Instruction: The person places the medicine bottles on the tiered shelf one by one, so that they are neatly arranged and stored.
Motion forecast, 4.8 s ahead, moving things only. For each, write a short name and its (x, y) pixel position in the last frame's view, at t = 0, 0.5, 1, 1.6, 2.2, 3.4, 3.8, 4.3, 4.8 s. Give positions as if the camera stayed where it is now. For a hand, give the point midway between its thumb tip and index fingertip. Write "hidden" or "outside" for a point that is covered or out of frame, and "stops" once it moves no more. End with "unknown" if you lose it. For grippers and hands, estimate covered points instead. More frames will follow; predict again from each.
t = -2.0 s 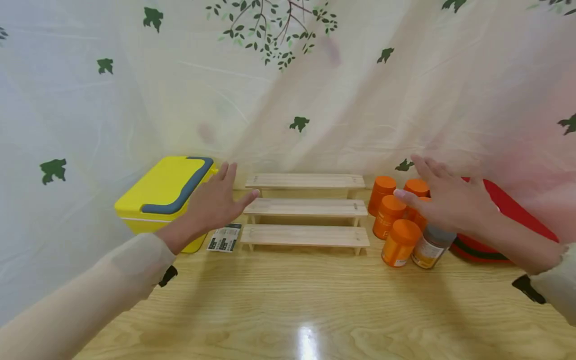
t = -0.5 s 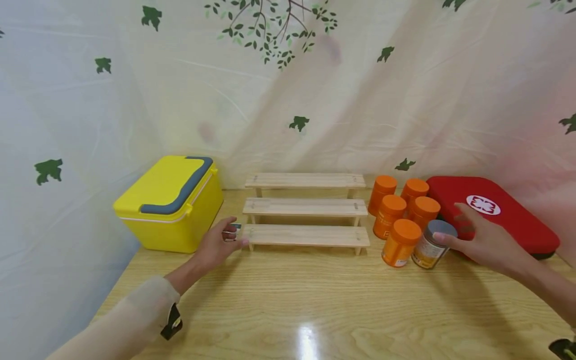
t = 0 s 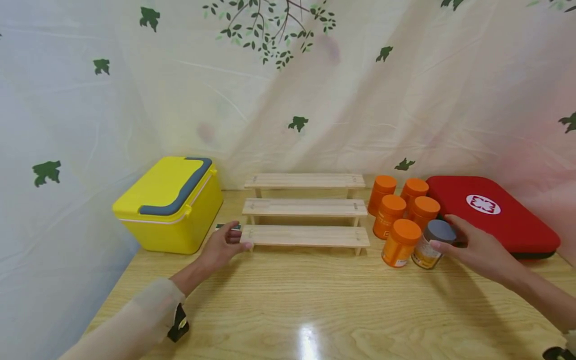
grey-capped medicine bottle: (433, 245) (433, 245) (433, 244) (452, 240) (466, 198) (327, 154) (296, 155) (274, 158) (270, 163)
right hand: (438, 230) (436, 232) (436, 232) (460, 226) (474, 182) (325, 141) (297, 140) (275, 141) (267, 146)

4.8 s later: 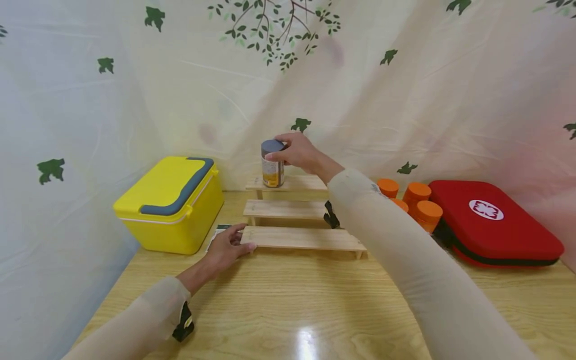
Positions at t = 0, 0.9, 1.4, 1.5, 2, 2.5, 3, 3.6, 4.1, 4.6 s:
orange medicine bottle: (405, 254) (405, 254) (405, 254) (405, 254) (405, 254) (405, 254) (405, 254) (408, 248) (408, 250) (414, 244)
right hand: (270, 147) (280, 141) (346, 142) (359, 152) (413, 180) (432, 209) (417, 228) (404, 233) (405, 234) (415, 227)

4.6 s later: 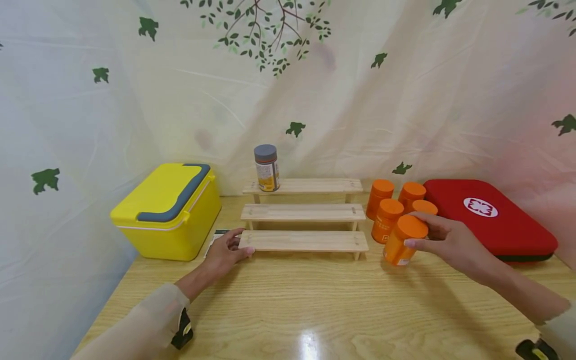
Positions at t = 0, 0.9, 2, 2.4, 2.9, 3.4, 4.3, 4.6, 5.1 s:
orange medicine bottle: (405, 241) (369, 183) (307, 168) stops
orange medicine bottle: (423, 209) (423, 209) (423, 209) (423, 209) (423, 209) (423, 209) (423, 209) (423, 209) (418, 220)
right hand: (410, 226) (370, 170) (303, 156) (301, 157) (310, 150) (354, 162) (428, 199) (428, 204) (420, 212)

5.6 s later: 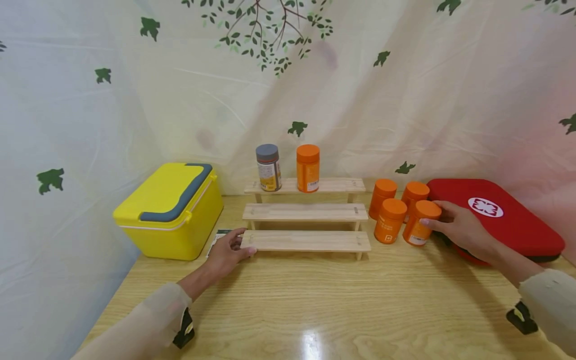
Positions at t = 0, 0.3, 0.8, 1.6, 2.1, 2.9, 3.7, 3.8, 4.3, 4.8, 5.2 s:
orange medicine bottle: (421, 223) (423, 226) (445, 206) (385, 162) (354, 161) (342, 163) stops
right hand: (424, 211) (427, 214) (451, 195) (390, 151) (356, 151) (343, 152) (340, 153) (339, 154) (357, 147) (392, 161) (410, 177)

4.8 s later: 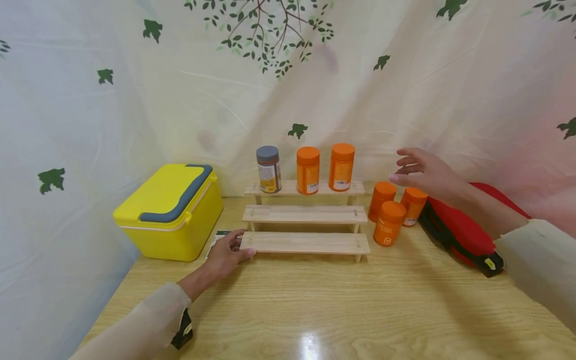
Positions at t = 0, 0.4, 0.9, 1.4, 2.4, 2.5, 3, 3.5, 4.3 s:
orange medicine bottle: (389, 224) (389, 224) (389, 224) (389, 224) (388, 223) (388, 223) (403, 215) (400, 192) (322, 184)
right hand: (392, 163) (410, 180) (408, 199) (395, 208) (389, 211) (390, 212) (405, 202) (402, 180) (322, 172)

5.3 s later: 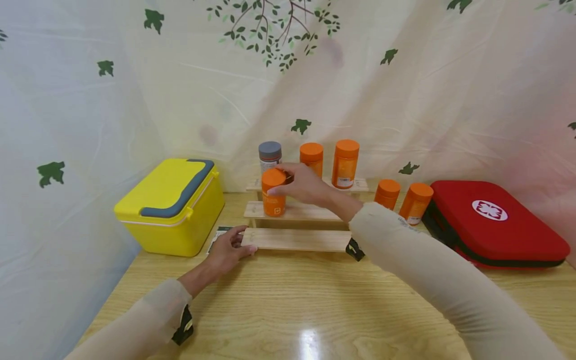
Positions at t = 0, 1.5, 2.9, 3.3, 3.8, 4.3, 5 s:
right hand: (270, 180) (277, 185) (417, 198) (427, 188) (423, 185) (418, 187) (417, 190)

